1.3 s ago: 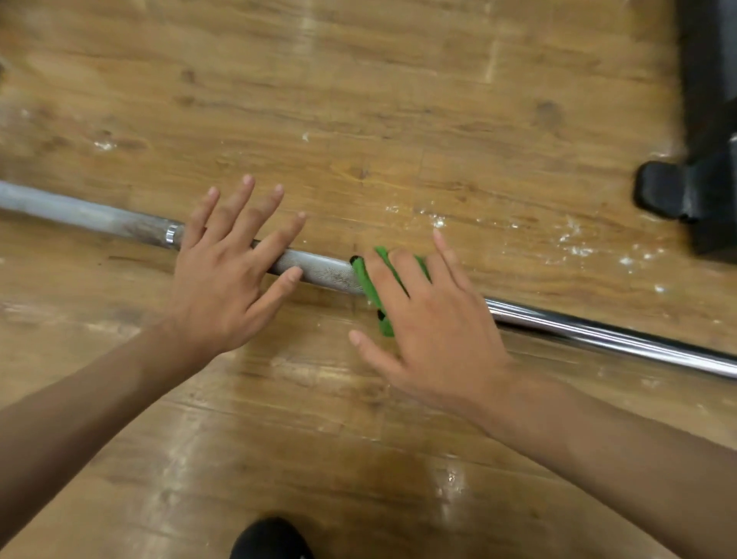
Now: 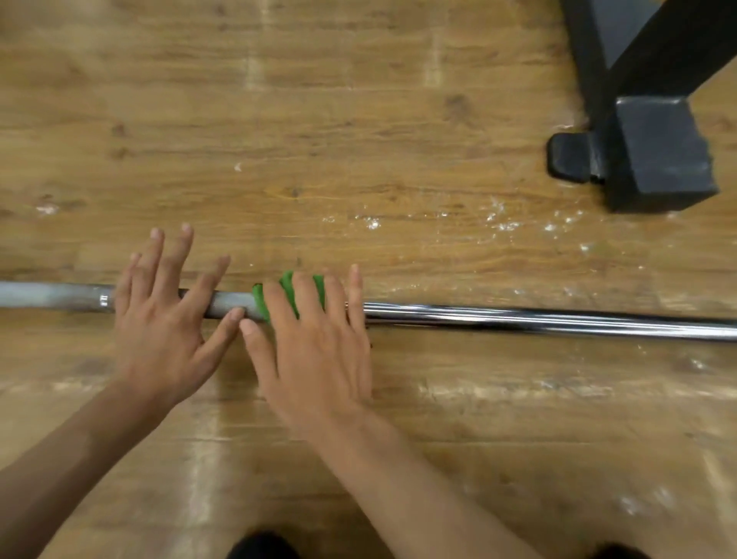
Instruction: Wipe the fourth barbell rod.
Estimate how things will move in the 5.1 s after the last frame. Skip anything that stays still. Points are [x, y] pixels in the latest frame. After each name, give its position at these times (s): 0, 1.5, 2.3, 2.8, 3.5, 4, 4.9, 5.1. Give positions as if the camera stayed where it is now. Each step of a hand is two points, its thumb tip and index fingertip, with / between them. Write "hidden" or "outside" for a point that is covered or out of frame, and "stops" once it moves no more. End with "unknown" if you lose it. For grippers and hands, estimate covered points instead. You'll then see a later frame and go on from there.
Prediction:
green cleaning cloth: [290, 295] [410, 211] [387, 202] [375, 198] [500, 201] [508, 192] [574, 191] [409, 183]
steel barbell with black weight plate: [346, 311] [339, 220] [302, 206] [299, 200] [316, 204] [330, 199] [339, 195] [334, 193]
left hand: [237, 302]/[219, 255] [309, 277]/[291, 180] [259, 286]/[306, 196] [268, 270]/[308, 188] [270, 276]/[306, 187] [275, 269]/[308, 181] [276, 261]/[309, 175] [277, 255]/[311, 172]
right hand: [254, 313]/[278, 283] [397, 221]/[398, 208] [377, 189]/[389, 191] [371, 187]/[388, 184] [487, 213]/[511, 187] [493, 204]/[513, 178] [530, 193]/[563, 185] [367, 190]/[401, 174]

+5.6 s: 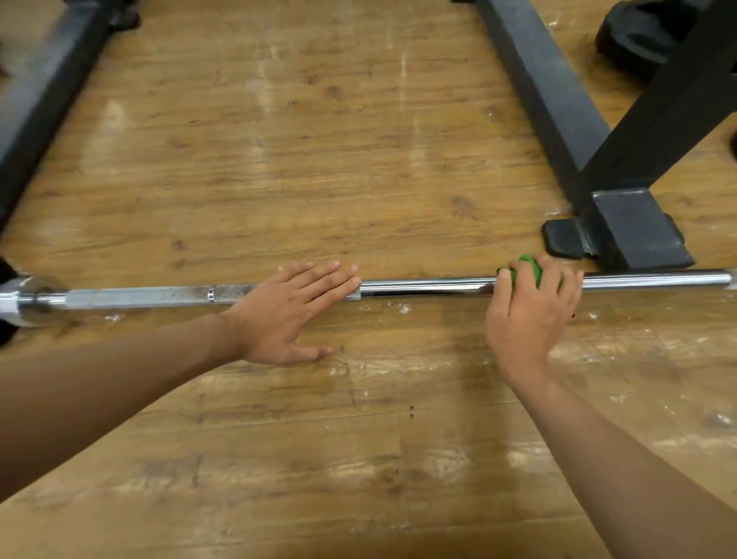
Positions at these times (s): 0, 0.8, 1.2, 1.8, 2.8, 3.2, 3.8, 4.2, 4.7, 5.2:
green cleaning cloth: [524, 271] [347, 289] [250, 306] [262, 318] [290, 365] [282, 401] [316, 437] [223, 479] [193, 477] [223, 407]
steel barbell with black weight plate: [368, 288] [267, 301] [223, 320] [232, 332] [220, 379] [220, 397] [214, 439] [186, 475] [158, 489] [192, 416]
left hand: [330, 346]/[352, 275] [212, 299]/[203, 247] [199, 288]/[175, 246] [198, 307]/[182, 273] [173, 349]/[172, 322] [165, 372]/[175, 338] [166, 423]/[170, 381] [147, 466]/[162, 416] [147, 481]/[165, 429] [165, 387]/[167, 345]
right hand: [510, 273]/[513, 273] [333, 296]/[345, 281] [217, 306]/[253, 299] [229, 316]/[262, 318] [256, 371]/[288, 358] [269, 435]/[280, 380] [302, 479]/[305, 403] [207, 528]/[219, 445] [174, 533]/[196, 448] [208, 435]/[225, 372]

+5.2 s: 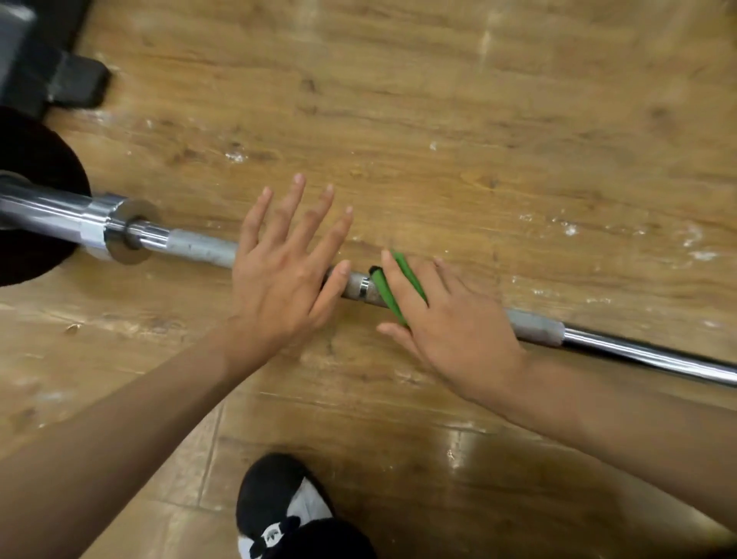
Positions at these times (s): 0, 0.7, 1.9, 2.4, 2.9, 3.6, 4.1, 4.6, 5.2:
green cleaning cloth: [398, 287] [393, 157] [445, 120] [536, 168] [497, 213] [473, 254] [480, 272] [470, 330] [469, 350]
steel barbell with black weight plate: [363, 288] [367, 163] [398, 123] [416, 151] [405, 204] [420, 250] [414, 260] [407, 304] [405, 322]
left hand: [343, 249]/[339, 202] [366, 135]/[363, 91] [375, 88]/[372, 51] [367, 112]/[368, 74] [352, 171]/[355, 123] [412, 229]/[415, 177] [397, 247]/[408, 214] [389, 293]/[397, 242] [384, 310]/[387, 261]
right hand: [385, 311]/[398, 250] [383, 182]/[389, 135] [438, 141]/[437, 109] [468, 131]/[470, 145] [463, 205]/[466, 212] [466, 270]/[463, 225] [484, 288]/[452, 242] [467, 301]/[458, 300] [456, 287]/[465, 332]

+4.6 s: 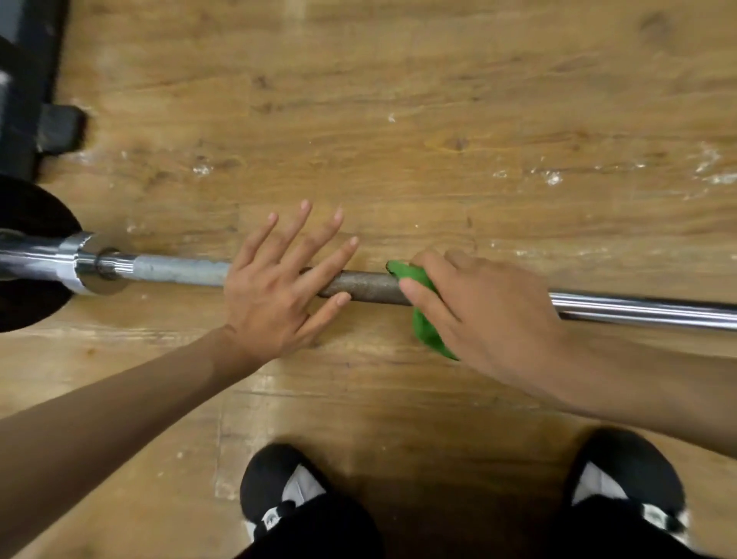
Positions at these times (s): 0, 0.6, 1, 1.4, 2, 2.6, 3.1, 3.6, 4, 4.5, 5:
green cleaning cloth: [424, 305] [429, 325] [400, 287] [417, 257] [411, 214] [357, 162] [350, 137] [343, 165] [345, 193] [355, 174] [350, 174]
steel barbell with black weight plate: [366, 287] [365, 305] [355, 291] [367, 261] [343, 225] [324, 177] [321, 151] [316, 175] [307, 206] [303, 180] [272, 170]
left hand: [345, 279]/[347, 226] [339, 297]/[340, 247] [341, 279]/[340, 235] [345, 238]/[340, 201] [288, 183]/[273, 129] [296, 133]/[283, 84] [301, 107]/[290, 54] [292, 135]/[286, 89] [293, 172]/[280, 126] [247, 230]/[229, 157] [176, 216]/[183, 139]
right hand: [407, 277]/[416, 276] [399, 264]/[431, 307] [371, 295]/[378, 224] [399, 242]/[419, 241] [376, 269]/[402, 213] [317, 209]/[352, 158] [286, 159]/[340, 134] [305, 187]/[327, 136] [322, 256]/[328, 178] [327, 230]/[327, 155] [336, 221]/[337, 156]

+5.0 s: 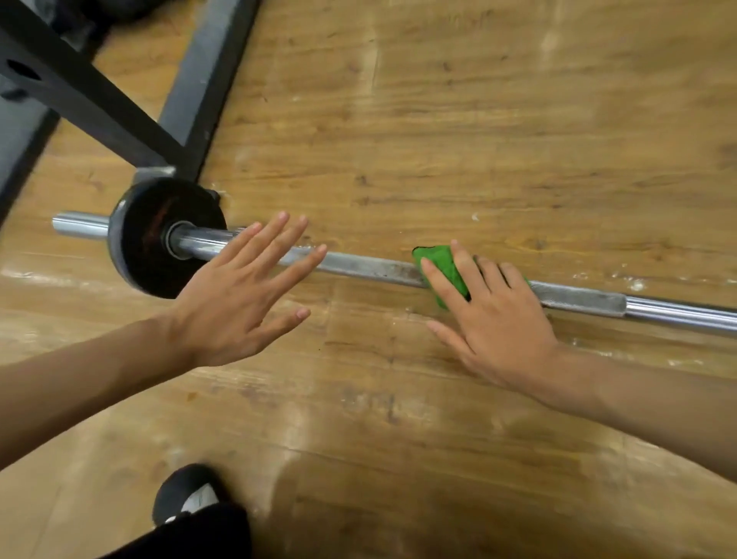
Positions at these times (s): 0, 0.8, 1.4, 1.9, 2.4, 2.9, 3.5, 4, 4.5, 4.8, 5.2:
green cleaning cloth: [447, 273] [444, 277] [401, 267] [408, 274] [421, 279] [377, 277] [372, 264] [397, 262] [326, 240] [334, 229] [365, 226]
steel barbell with black weight plate: [386, 270] [339, 265] [327, 257] [332, 266] [333, 271] [322, 270] [316, 259] [334, 263] [365, 246] [301, 214] [322, 206]
left hand: [308, 303]/[320, 242] [280, 272]/[300, 236] [283, 279]/[304, 229] [288, 286]/[301, 236] [288, 295]/[299, 242] [282, 291]/[295, 242] [284, 265]/[292, 235] [259, 246]/[261, 222] [256, 205]/[269, 202] [258, 186]/[274, 186] [259, 176]/[276, 179]
right hand: [431, 313]/[435, 256] [417, 315]/[446, 260] [370, 258]/[393, 245] [362, 268]/[389, 253] [373, 269]/[408, 264] [321, 261]/[358, 256] [299, 267]/[341, 249] [373, 256]/[398, 232] [264, 243]/[280, 219] [309, 230]/[326, 201] [358, 224]/[358, 194]

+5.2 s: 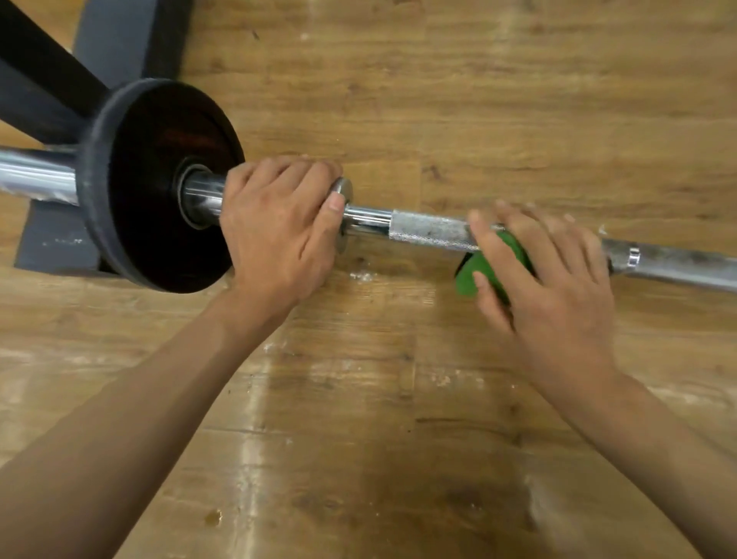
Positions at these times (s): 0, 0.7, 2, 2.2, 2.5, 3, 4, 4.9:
green cleaning cloth: [501, 263] [617, 303] [638, 431] [554, 434] [555, 452] [369, 432] [452, 431] [457, 531]
steel barbell with black weight plate: [426, 229] [448, 271] [440, 393] [401, 408] [421, 436] [503, 462] [399, 434] [386, 538]
left hand: [328, 182]/[331, 179] [331, 252]/[327, 206] [349, 372]/[317, 338] [347, 406]/[318, 356] [333, 446]/[313, 358] [323, 486]/[295, 380] [338, 489]/[304, 369] outside/[293, 451]
right hand: [488, 260]/[486, 210] [560, 293]/[575, 264] [541, 403]/[542, 373] [441, 396]/[450, 371] [533, 471]/[537, 406] [349, 446]/[367, 404] [431, 451]/[455, 401] outside/[443, 475]

